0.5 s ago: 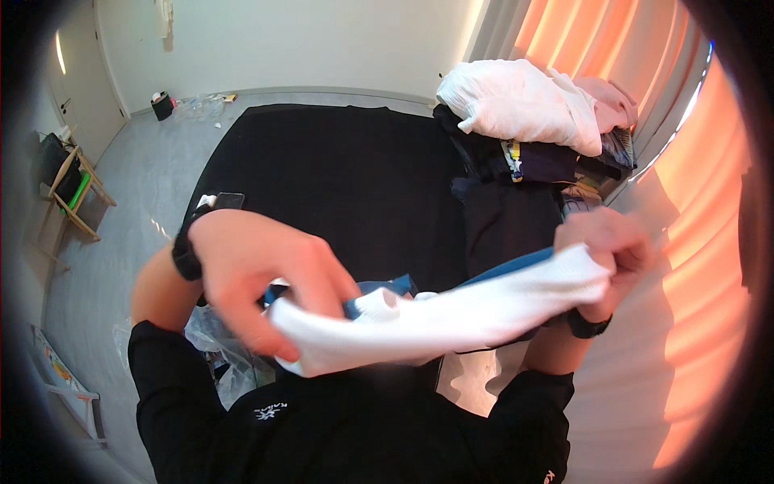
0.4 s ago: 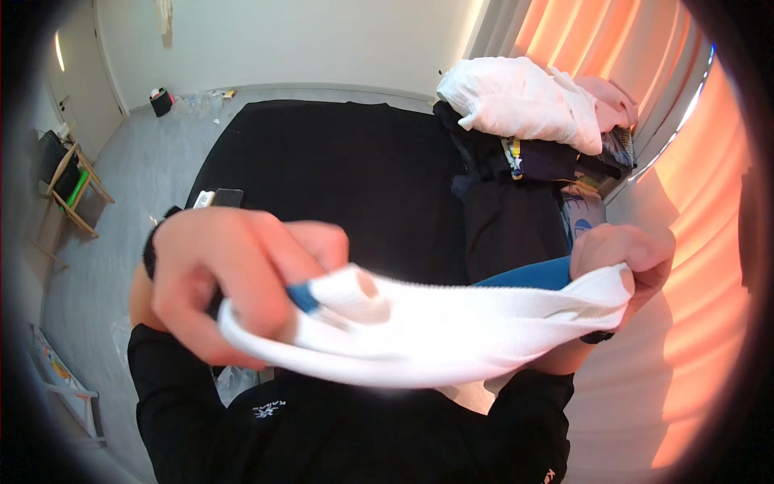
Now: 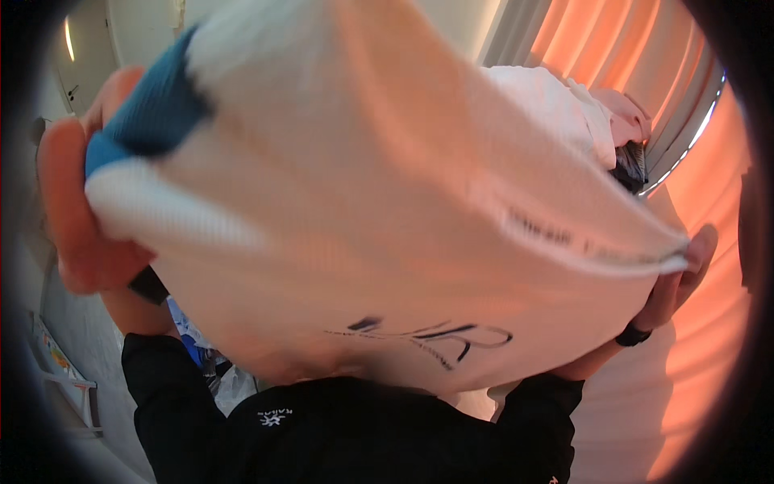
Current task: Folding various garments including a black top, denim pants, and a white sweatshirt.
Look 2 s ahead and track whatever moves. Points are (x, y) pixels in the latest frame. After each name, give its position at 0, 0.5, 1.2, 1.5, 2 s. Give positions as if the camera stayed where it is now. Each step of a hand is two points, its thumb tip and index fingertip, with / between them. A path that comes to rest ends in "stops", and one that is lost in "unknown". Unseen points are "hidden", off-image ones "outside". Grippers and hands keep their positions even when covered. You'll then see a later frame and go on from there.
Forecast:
white sweatshirt with blue stripes: (357, 218) (339, 197) (328, 217) stops
left hand: (164, 207)/(164, 92) (284, 89)/(288, 70) (242, 152)/(237, 156) (235, 105)/(245, 119) (199, 167)/(193, 161)
right hand: (666, 280)/(680, 248) (426, 95)/(434, 85) (440, 253)/(446, 241) (491, 190)/(491, 186) (518, 227)/(518, 221)

